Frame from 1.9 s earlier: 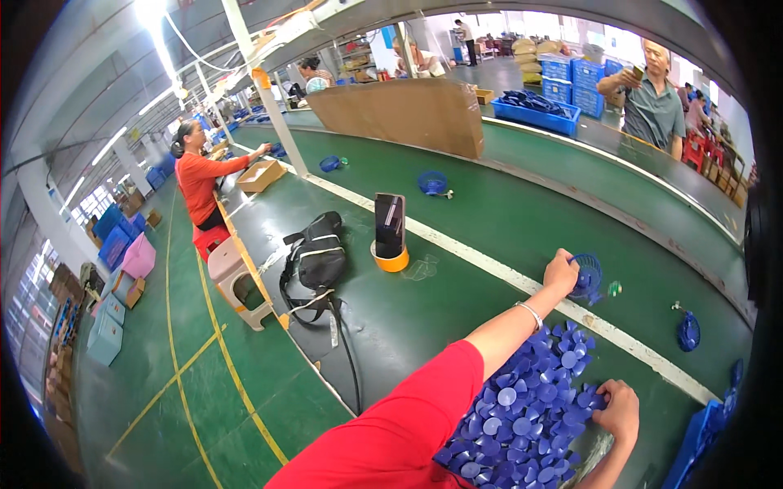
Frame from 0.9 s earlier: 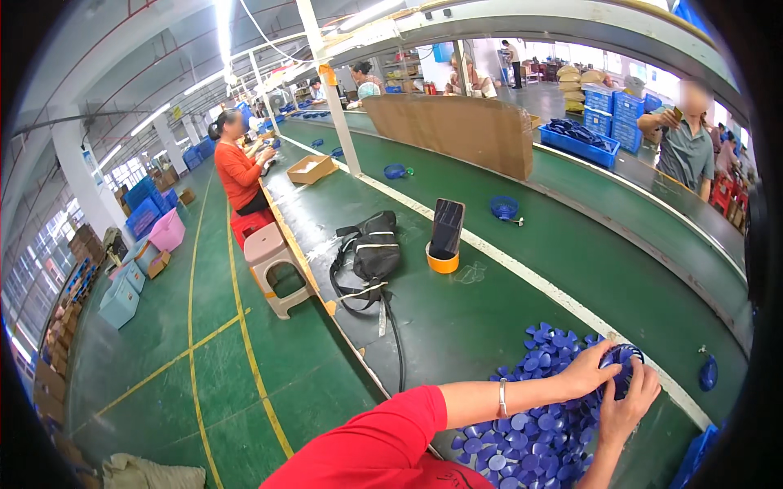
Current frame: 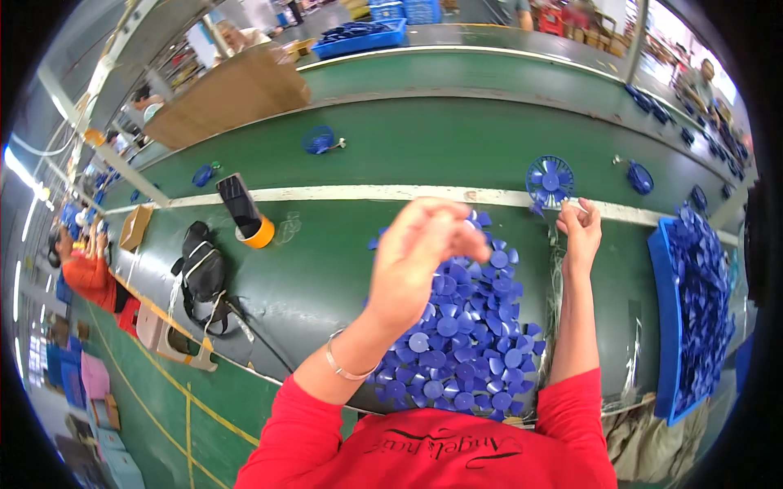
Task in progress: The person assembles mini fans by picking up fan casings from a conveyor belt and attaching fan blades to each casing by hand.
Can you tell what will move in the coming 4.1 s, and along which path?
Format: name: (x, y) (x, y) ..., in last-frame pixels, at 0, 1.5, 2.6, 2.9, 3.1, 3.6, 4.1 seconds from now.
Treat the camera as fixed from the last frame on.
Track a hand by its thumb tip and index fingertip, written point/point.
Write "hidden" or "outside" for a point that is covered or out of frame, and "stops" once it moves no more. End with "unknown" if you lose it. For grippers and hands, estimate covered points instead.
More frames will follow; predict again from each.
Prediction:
blue fan casing: (319, 139) (319, 139) (319, 139) (319, 139) (319, 139) (319, 139) (458, 125)
blue fan blade: hidden (512, 247) (518, 229) (518, 231) (525, 222) (524, 227) (522, 230)
left hand: (439, 216)/(467, 213) outside (417, 383)/(434, 363) (469, 421)/(496, 411) (488, 394)/(508, 382) (426, 184)/(422, 182) (442, 146)/(445, 152)
right hand: (565, 204)/(575, 199) (515, 257)/(523, 242) (515, 237)/(525, 225) (516, 238)/(525, 227) (522, 228)/(531, 219) (525, 235)/(534, 225) (518, 239)/(530, 224)

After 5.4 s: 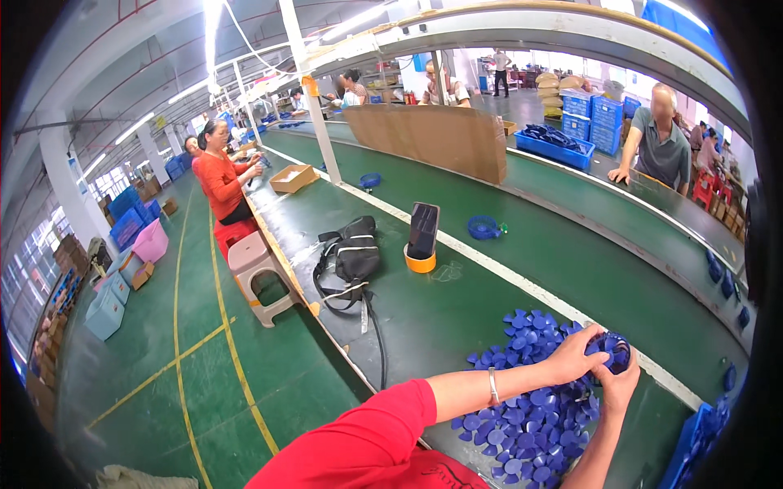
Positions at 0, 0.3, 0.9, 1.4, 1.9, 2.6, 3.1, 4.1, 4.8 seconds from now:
blue fan casing: (609, 352) (607, 354) (711, 353) stops
blue fan casing: (485, 227) (485, 227) (485, 227) (526, 244) (539, 251) (609, 339) (600, 354) (677, 309) (677, 309)
blue fan blade: hidden hidden hidden (586, 408) (605, 367) (590, 350) (577, 359) hidden hidden
left hand: (604, 355)/(603, 336) (604, 364)/(603, 345) (505, 263)/(502, 263) (510, 252)/(501, 261) (525, 245)/(520, 244) (583, 356)/(579, 337) (575, 366)/(577, 350) (538, 328)/(541, 315) (535, 330)/(540, 320)
right hand: (595, 361)/(616, 345) (596, 366)/(612, 360) (627, 369)/(631, 362) (582, 423)/(593, 407) (600, 378)/(611, 361) (581, 366)/(607, 346) (569, 370)/(591, 363) (611, 367)/(615, 363) (580, 336)/(591, 324)

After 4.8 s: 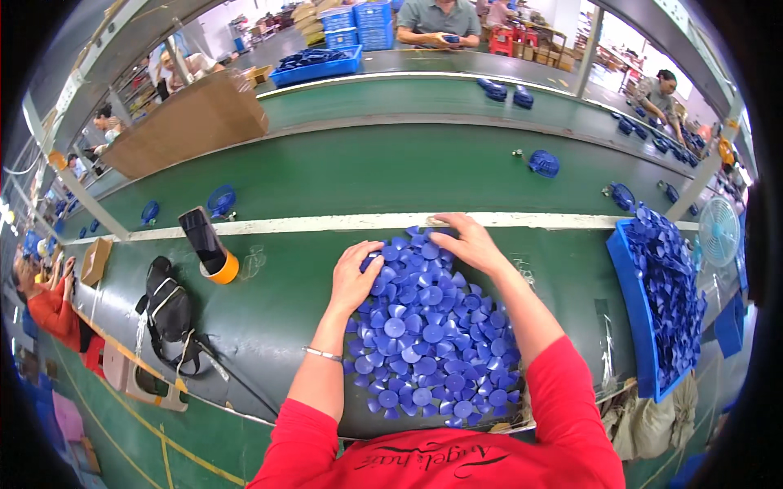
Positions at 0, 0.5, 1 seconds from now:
blue fan blade: hidden (468, 250) (523, 257)
right hand: (434, 239)/(439, 218) (478, 254)/(480, 240) (487, 308)/(483, 290)

